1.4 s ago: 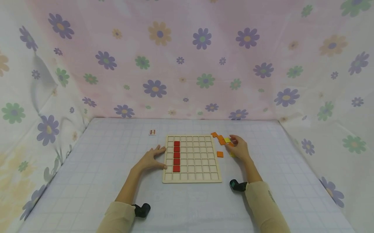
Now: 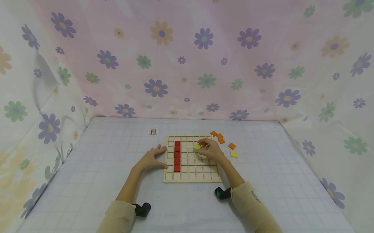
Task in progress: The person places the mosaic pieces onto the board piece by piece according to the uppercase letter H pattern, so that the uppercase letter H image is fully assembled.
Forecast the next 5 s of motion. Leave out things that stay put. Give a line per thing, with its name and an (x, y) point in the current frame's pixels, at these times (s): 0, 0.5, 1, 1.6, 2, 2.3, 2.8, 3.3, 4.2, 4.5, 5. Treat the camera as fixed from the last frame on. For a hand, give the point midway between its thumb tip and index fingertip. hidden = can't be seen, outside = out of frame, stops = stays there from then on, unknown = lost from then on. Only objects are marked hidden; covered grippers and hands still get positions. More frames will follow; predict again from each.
yellow square mosaic tile: (198, 147) (185, 152) stops
right hand: (202, 147) (189, 153) (187, 153) (186, 156) (186, 156) (184, 156) (185, 153) (184, 153) (187, 156) (187, 156) (202, 148)

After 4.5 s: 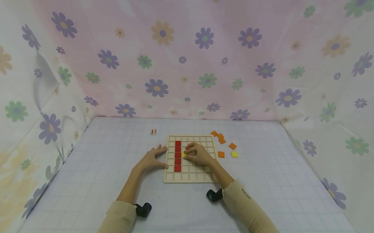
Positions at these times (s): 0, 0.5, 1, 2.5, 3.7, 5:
yellow square mosaic tile: (235, 155) (235, 155) hidden (211, 150) (192, 155) (192, 155)
right hand: (188, 156) (202, 148) (234, 147) (215, 151) (196, 156) (206, 150)

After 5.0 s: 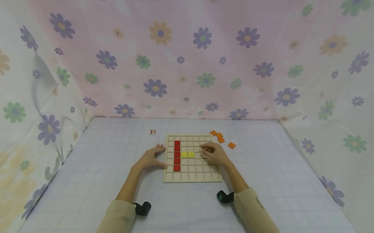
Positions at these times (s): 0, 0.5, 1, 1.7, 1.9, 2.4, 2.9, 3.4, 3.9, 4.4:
orange square mosaic tile: (220, 154) (220, 154) (220, 152) (219, 150) (214, 146) (201, 143) (197, 141) stops
right hand: (205, 150) (225, 149) (224, 153) (223, 150) (217, 147) (204, 143) (199, 141) stops

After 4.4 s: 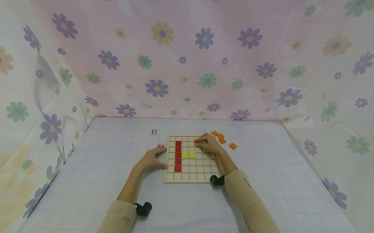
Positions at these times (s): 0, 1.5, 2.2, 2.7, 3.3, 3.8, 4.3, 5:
orange square mosaic tile: (233, 146) (233, 146) (226, 144) (203, 144) (199, 147) stops
right hand: (199, 143) (239, 144) (231, 145) (208, 146) (203, 147) (203, 150) stops

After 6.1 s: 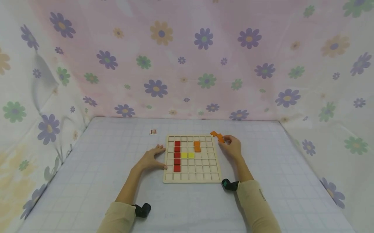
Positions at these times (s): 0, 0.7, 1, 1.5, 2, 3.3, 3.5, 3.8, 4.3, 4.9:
orange square mosaic tile: (221, 140) (221, 143) (219, 144) (203, 149) (199, 152) (198, 155) stops
right hand: (226, 140) (225, 143) (222, 144) (206, 150) (201, 152) (201, 155) (201, 155) (207, 150) (225, 138) (224, 136)

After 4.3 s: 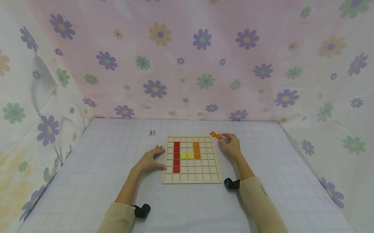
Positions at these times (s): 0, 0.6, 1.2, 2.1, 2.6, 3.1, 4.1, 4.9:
orange square mosaic tile: (219, 137) (219, 136) (220, 136) (219, 138) (209, 146) (201, 156) (199, 161) (198, 162)
right hand: (224, 138) (223, 137) (225, 136) (223, 139) (214, 147) (206, 156) (202, 163) (201, 161)

